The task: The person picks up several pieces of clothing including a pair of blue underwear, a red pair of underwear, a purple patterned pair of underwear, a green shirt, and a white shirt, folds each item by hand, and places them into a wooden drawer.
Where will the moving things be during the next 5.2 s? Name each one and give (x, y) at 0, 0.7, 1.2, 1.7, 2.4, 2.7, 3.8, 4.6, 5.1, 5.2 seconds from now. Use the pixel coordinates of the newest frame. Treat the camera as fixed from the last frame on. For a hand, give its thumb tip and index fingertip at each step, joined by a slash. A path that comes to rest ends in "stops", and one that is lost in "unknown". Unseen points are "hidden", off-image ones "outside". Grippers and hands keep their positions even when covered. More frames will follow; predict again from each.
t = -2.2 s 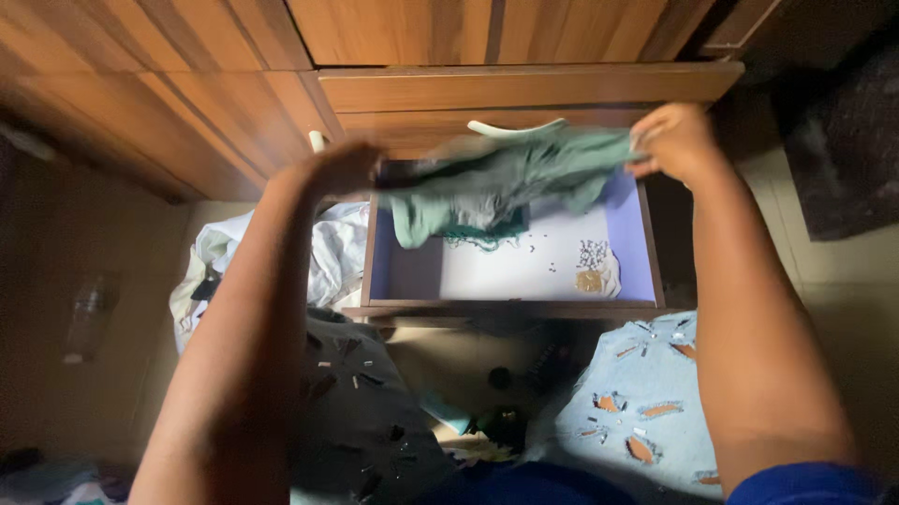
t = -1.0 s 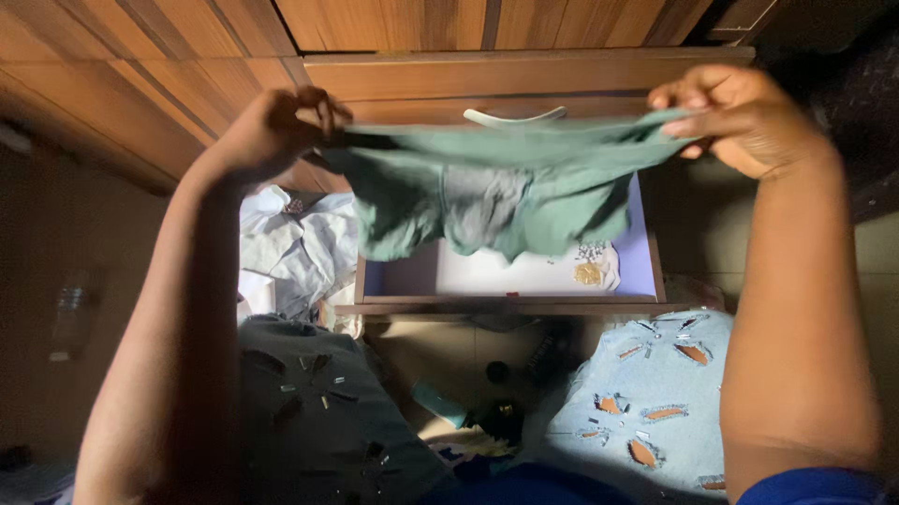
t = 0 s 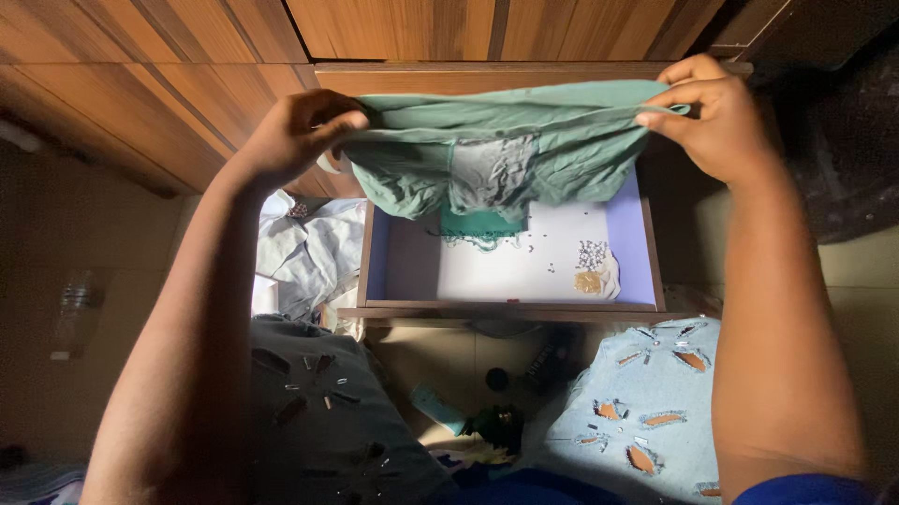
green boxer briefs with grey panel: (497, 149) (502, 153) (499, 131) (527, 152) (481, 202) (489, 195) (474, 164) (474, 193) (521, 213) (527, 201)
left hand: (356, 125)/(357, 118) (339, 117)/(331, 104) (328, 90)/(314, 59) (328, 72)/(335, 92) (503, 127)/(487, 129) (482, 133)/(478, 118) (411, 116)/(399, 108) (506, 148)/(486, 131) (497, 167)/(484, 128) (504, 211)/(489, 156)
right hand: (639, 126)/(647, 115) (664, 118)/(662, 98) (687, 84)/(688, 62) (721, 70)/(723, 56) (516, 137)/(505, 109) (526, 151)/(528, 86) (549, 153)/(559, 136) (512, 151)/(509, 122) (531, 161)/(547, 144) (533, 152)/(558, 146)

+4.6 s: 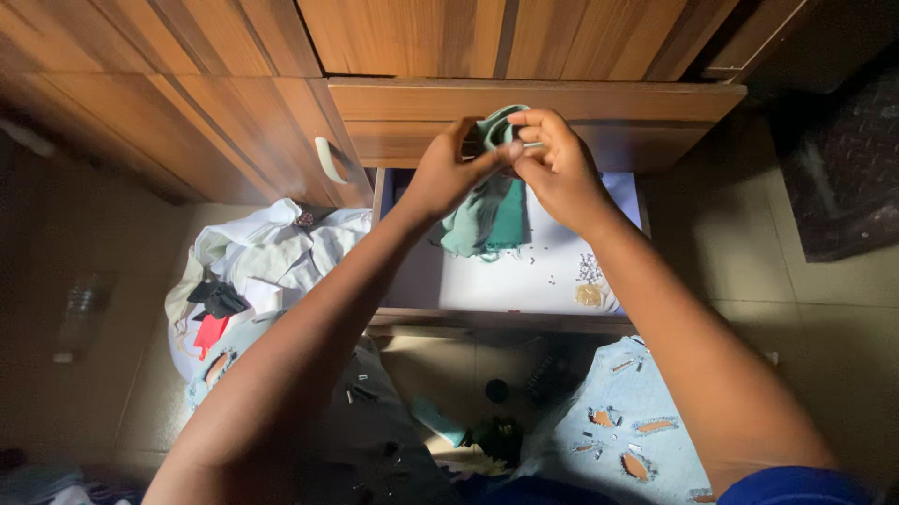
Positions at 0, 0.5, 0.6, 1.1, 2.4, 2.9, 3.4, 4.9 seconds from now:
green boxer briefs with grey panel: (478, 196) (522, 218) (529, 206) (510, 180) (448, 174) (418, 169) (406, 162) (417, 164)
white stained cloth: (263, 297) (263, 297) (263, 297) (263, 297) (263, 297) (263, 297) (263, 297) (254, 330)
left hand: (509, 154)/(490, 137) (500, 172)/(487, 134) (505, 215)/(492, 162) (485, 238)/(481, 207) (446, 191)/(439, 200) (423, 196)/(397, 170) (420, 194)/(395, 169) (300, 294)/(279, 299)
right hand: (515, 157)/(512, 128) (532, 166)/(548, 151) (534, 158)/(559, 153) (529, 147)/(525, 143) (466, 177)/(472, 181) (453, 158)/(456, 154) (430, 158)/(438, 152) (434, 233)/(437, 213)

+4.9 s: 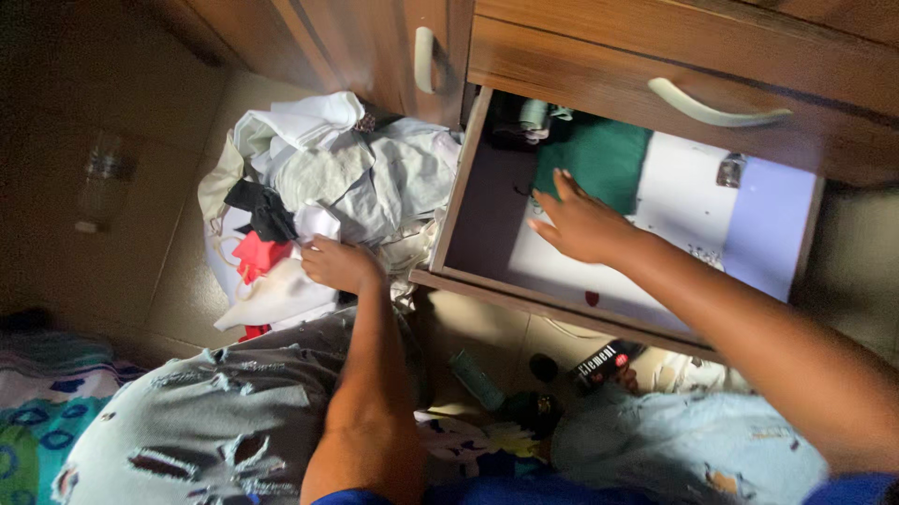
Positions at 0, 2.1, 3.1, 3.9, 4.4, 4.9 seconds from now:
white stained cloth: (288, 285) outside outside hidden outside outside
right hand: (532, 221)/(540, 189) (797, 232)/(793, 183) (883, 316)/outside unknown

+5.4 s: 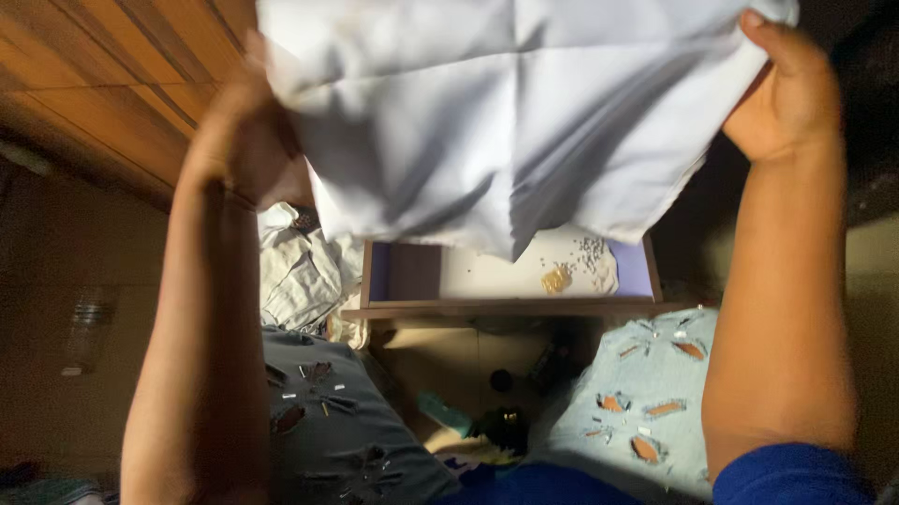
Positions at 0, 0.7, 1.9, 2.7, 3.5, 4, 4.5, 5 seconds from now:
white stained cloth: (513, 112) (506, 132) (516, 123) (498, 165) (477, 159) (434, 153) (441, 173) (468, 134)
left hand: (253, 50)/(316, 52) (322, 80)/(324, 69) (277, 45)/(276, 57) (288, 83)/(304, 96) (236, 32)/(260, 35) (201, 36)/(233, 55) (207, 40)/(255, 38) (260, 24)/(307, 53)
right hand: (745, 28)/(731, 6) (687, 50)/(693, 22) (756, 17)/outside (709, 103)/(690, 68) (663, 88)/(658, 69) (619, 123)/(622, 101) (606, 143)/(608, 107) (661, 68)/(664, 52)

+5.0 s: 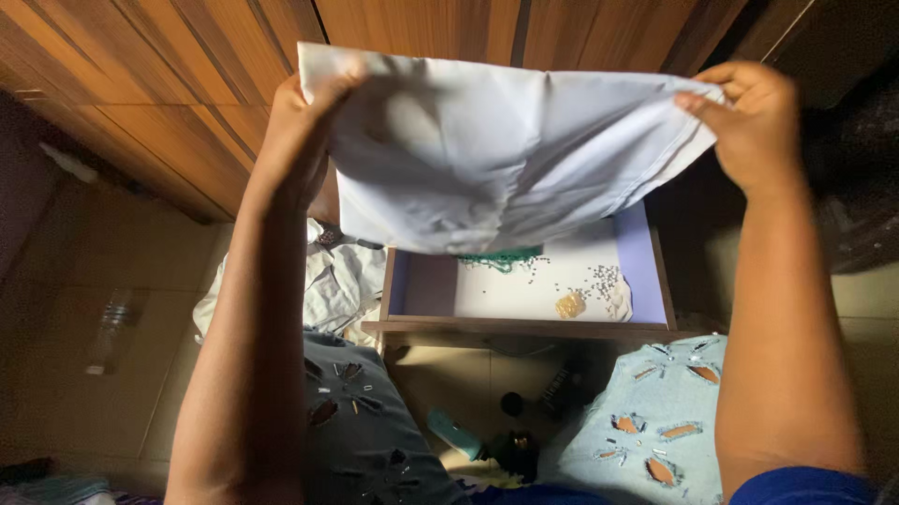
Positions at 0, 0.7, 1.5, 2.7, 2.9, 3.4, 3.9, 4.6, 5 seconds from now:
white stained cloth: (499, 154) (570, 363) (652, 213) (505, 289) (488, 233) (513, 206) (545, 226) (528, 190) (538, 165)
left hand: (319, 50)/(355, 77) (499, 151)/(505, 146) (573, 197)/(566, 119) (515, 221)/(516, 212) (499, 199)/(501, 193) (446, 169)/(445, 161) (439, 133)/(454, 88) (464, 122)/(470, 102) (472, 109)/(480, 112)
right hand: (685, 99)/(688, 84) (748, 79)/(754, 67) (775, 48)/(770, 27) (590, 138)/(563, 185) (546, 174)/(526, 176) (575, 156)/(566, 152) (651, 119)/(655, 89) (621, 117)/(606, 112) (662, 94)/(608, 91)

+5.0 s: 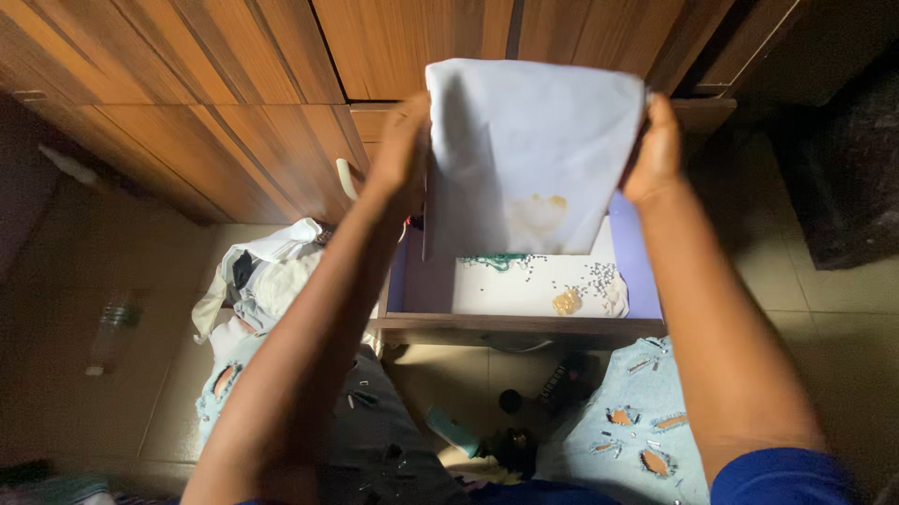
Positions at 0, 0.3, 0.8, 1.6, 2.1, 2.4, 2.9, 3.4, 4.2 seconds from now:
white stained cloth: (527, 157) (514, 239) (524, 238) (508, 227) (523, 223) (485, 233) (500, 219) (500, 219) hidden
pale blue-grey garment: (285, 285) (285, 285) (285, 285) (285, 285) (285, 285) (285, 285) (319, 278) (297, 269) (534, 207)
left hand: (459, 101)/(468, 105) (483, 196)/(482, 188) (478, 230)/(469, 213) (477, 218)/(471, 208) (501, 241)/(477, 211) (473, 250)/(449, 219) (309, 315)/(277, 310) (252, 233)/(229, 236) (506, 110)/(517, 75)
right hand: (647, 85)/(595, 83) (559, 211)/(541, 216) (552, 220)/(556, 214) (535, 188)/(544, 181) (475, 209)/(479, 198) (474, 213)/(476, 205) (513, 243)/(513, 232) (599, 220)/(595, 210) (570, 185)/(569, 180)

